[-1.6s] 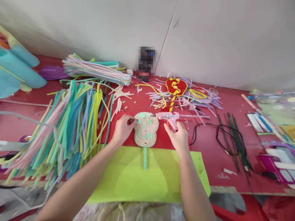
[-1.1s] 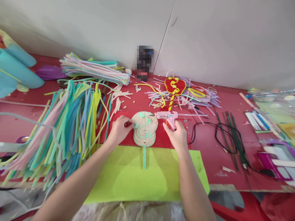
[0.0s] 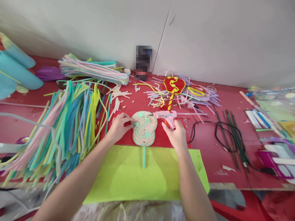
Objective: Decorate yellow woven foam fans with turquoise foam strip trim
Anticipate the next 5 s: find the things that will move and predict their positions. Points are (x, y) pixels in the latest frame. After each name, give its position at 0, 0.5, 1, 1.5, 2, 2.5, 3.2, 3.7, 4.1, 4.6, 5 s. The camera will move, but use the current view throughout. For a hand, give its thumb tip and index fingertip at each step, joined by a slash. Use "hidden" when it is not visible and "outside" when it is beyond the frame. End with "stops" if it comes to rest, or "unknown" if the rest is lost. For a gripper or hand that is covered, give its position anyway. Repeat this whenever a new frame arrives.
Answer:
pink hot glue gun: (168, 116) (168, 116) (167, 116) (167, 116) (167, 116) (166, 116) (165, 117) (177, 113) (188, 113) (188, 115) (187, 113)
left hand: (134, 124)/(136, 121) (134, 123)/(137, 121) (136, 125)/(138, 122) (135, 123)/(135, 113) (133, 121)/(133, 116) (130, 120)/(131, 119) (129, 119)/(131, 119) (126, 117)/(128, 117) (126, 117)/(128, 117) (131, 120)/(131, 119) (132, 119)/(132, 117)
right hand: (164, 123)/(170, 127) (164, 123)/(170, 126) (164, 123)/(171, 127) (163, 124)/(170, 127) (164, 123)/(170, 127) (163, 124)/(169, 127) (164, 125)/(168, 125) (172, 121)/(181, 119) (182, 120)/(189, 121) (184, 120)/(190, 122) (182, 119)/(189, 119)

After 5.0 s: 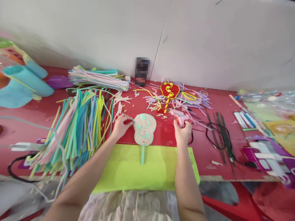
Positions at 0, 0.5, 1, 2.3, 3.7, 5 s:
left hand: (133, 122)/(133, 120) (136, 121)/(135, 121) (136, 120)/(133, 118) (134, 125)/(135, 125) (139, 124)/(138, 124) (136, 124)/(135, 124)

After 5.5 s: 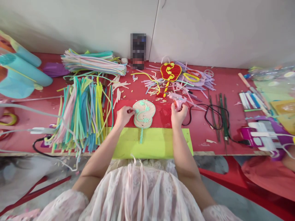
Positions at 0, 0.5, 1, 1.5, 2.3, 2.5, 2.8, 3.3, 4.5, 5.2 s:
left hand: (135, 111)/(134, 111) (135, 110)/(135, 110) (133, 107)/(133, 107) (132, 112)/(136, 109) (134, 116)/(138, 109) (133, 123)/(137, 113) (134, 124)/(138, 113) (135, 121)/(139, 113) (127, 103)/(131, 109) (136, 112)/(135, 112)

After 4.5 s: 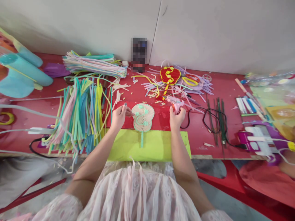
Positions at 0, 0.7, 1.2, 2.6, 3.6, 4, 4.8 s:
left hand: (127, 105)/(130, 111) (135, 114)/(135, 114) (136, 120)/(137, 119) (136, 119)/(137, 118) (136, 124)/(139, 119) (137, 117)/(138, 116) (136, 121)/(136, 120)

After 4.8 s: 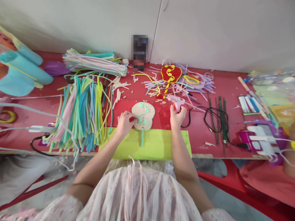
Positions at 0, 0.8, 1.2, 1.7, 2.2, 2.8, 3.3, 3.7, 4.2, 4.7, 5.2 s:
left hand: (136, 120)/(137, 118) (140, 115)/(140, 114) (141, 116)/(142, 114) (141, 116)/(142, 115) (146, 116)/(146, 115) (133, 107)/(134, 107) (149, 117)/(149, 115) (151, 113)/(150, 113) (151, 111)/(150, 110) (151, 107)/(151, 107) (149, 93)/(150, 92)

